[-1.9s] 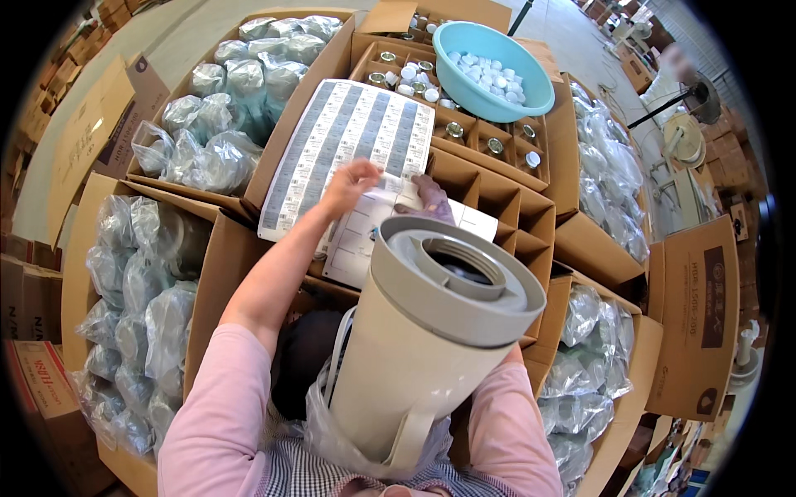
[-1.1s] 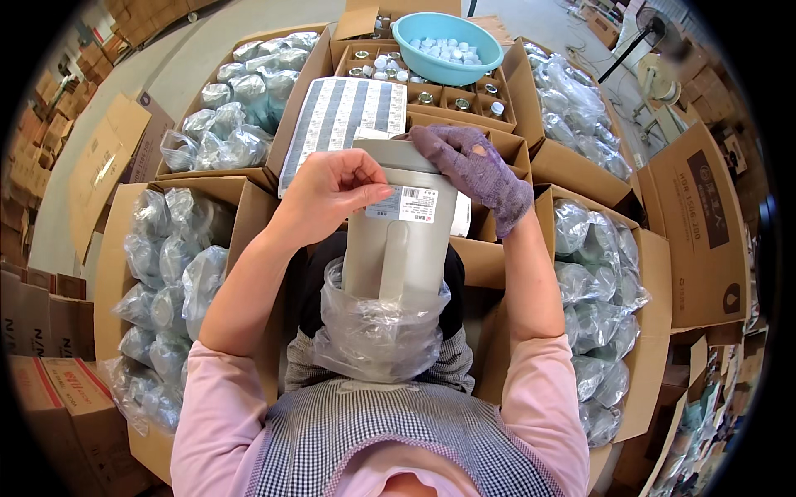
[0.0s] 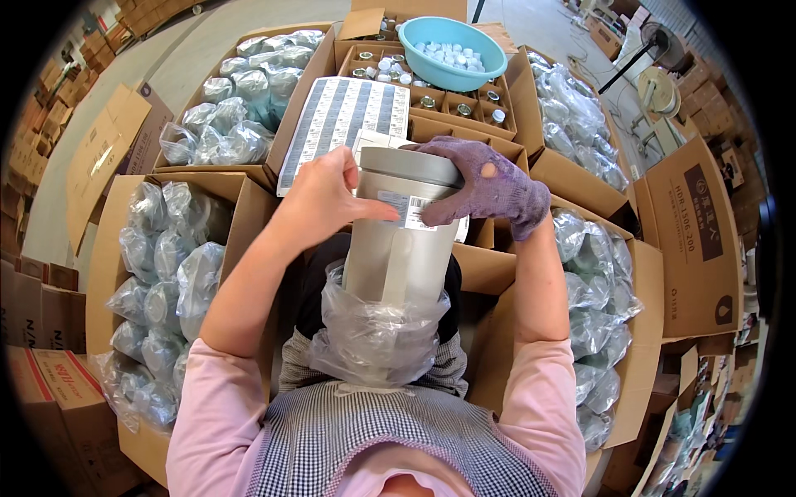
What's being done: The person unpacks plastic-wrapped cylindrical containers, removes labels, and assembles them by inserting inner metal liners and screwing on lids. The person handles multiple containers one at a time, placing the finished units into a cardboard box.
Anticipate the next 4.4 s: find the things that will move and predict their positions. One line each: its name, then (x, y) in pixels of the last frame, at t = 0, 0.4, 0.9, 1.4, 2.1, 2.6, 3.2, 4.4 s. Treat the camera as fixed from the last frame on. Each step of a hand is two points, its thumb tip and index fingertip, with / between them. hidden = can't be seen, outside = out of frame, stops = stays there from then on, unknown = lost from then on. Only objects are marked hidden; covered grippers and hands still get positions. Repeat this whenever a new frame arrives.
beige thermos jug shell: (396, 261) (392, 268) (396, 274) (396, 283) (384, 302) (398, 259) (383, 251) (383, 251)
grey round screw-on lid: (410, 166) (409, 174) (408, 168) (416, 173) (401, 201) (407, 180) (382, 108) (371, 116)
left hand: (381, 212)/(353, 191) (378, 188)/(380, 151) (399, 269)/(416, 205) (416, 289)/(433, 230) (323, 161)/(374, 152) (356, 173)/(374, 108) (377, 145)/(378, 117) (383, 163)/(377, 134)
right hand: (430, 218)/(408, 157) (441, 231)/(404, 166) (418, 179)/(403, 150) (414, 175)/(386, 145) (481, 168)/(450, 152) (478, 142)/(450, 110) (414, 113)/(431, 75) (371, 144)/(394, 92)

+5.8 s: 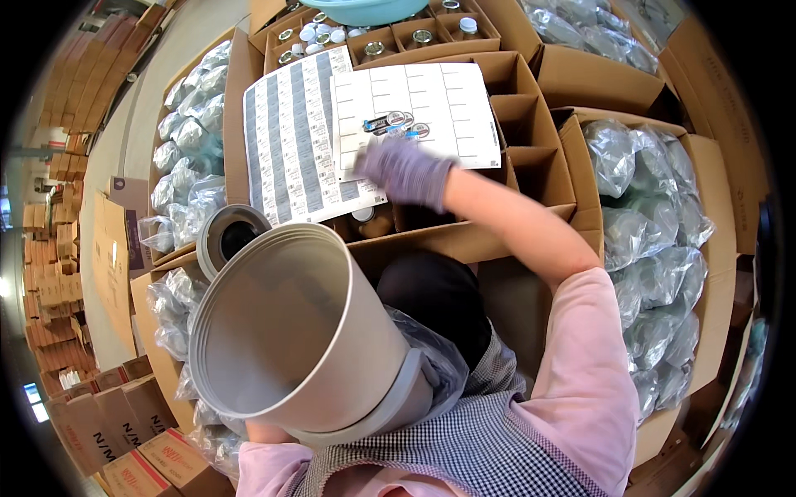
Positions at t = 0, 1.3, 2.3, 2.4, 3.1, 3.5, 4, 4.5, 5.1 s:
beige thermos jug shell: (326, 348) (326, 348) (331, 366) (327, 381) (340, 386) (340, 386) (340, 386) (340, 386) (355, 392)
grey round screw-on lid: (235, 241) (267, 260) (267, 188) (262, 213) (243, 215) (230, 210) (222, 202) (231, 230) (324, 281)
shiny silver inner liner: hidden (206, 162) (254, 289) (263, 326) (283, 309) (291, 315) (306, 325) (303, 313) hidden
white backing sheet with a few stickers: (415, 121) (380, 119) stops
left hand: (252, 268)/(246, 254) (232, 198)/(281, 229) (214, 246)/(291, 175) (209, 269)/(293, 181) (228, 242)/(211, 210) (223, 248)/(201, 216) (219, 244)/(190, 204) (206, 276)/(209, 214) (349, 335)/(332, 288)
right hand: (378, 187)/(357, 175) (272, 117)/(220, 47) (321, 262)/(298, 159) (326, 287)/(291, 214) (326, 304)/(289, 251) (350, 313)/(295, 262) (338, 338)/(321, 276) (401, 204)/(383, 201) (306, 225)/(281, 215)

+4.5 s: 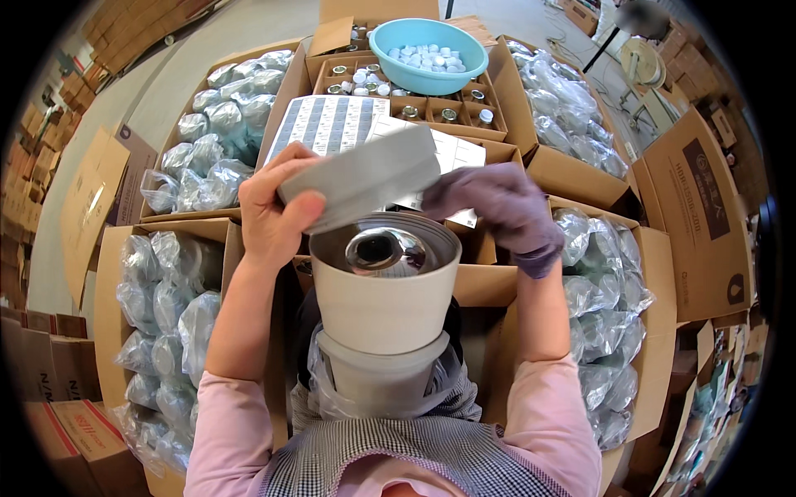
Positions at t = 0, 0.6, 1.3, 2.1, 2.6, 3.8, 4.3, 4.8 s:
beige thermos jug shell: (383, 326) (393, 336) (377, 325) (379, 350) (378, 337) (369, 351) (366, 350) (381, 358)
grey round screw-on lid: (361, 178) (405, 237) (378, 220) (377, 249) (379, 238) (364, 262) (353, 256) (345, 235)
left hand: (328, 198)/(336, 162) (424, 269)/(425, 233) (351, 240)/(362, 200) (304, 259)/(354, 233) (281, 218)/(360, 177) (348, 248)/(374, 215) (370, 246)/(350, 235) (379, 216)/(380, 200)
right hand: (466, 203)/(449, 202) (401, 199)/(370, 192) (444, 151)/(381, 176) (469, 209)/(394, 199) (436, 206)/(414, 160) (433, 272)/(389, 208) (370, 282)/(388, 173) (331, 247)/(392, 155)

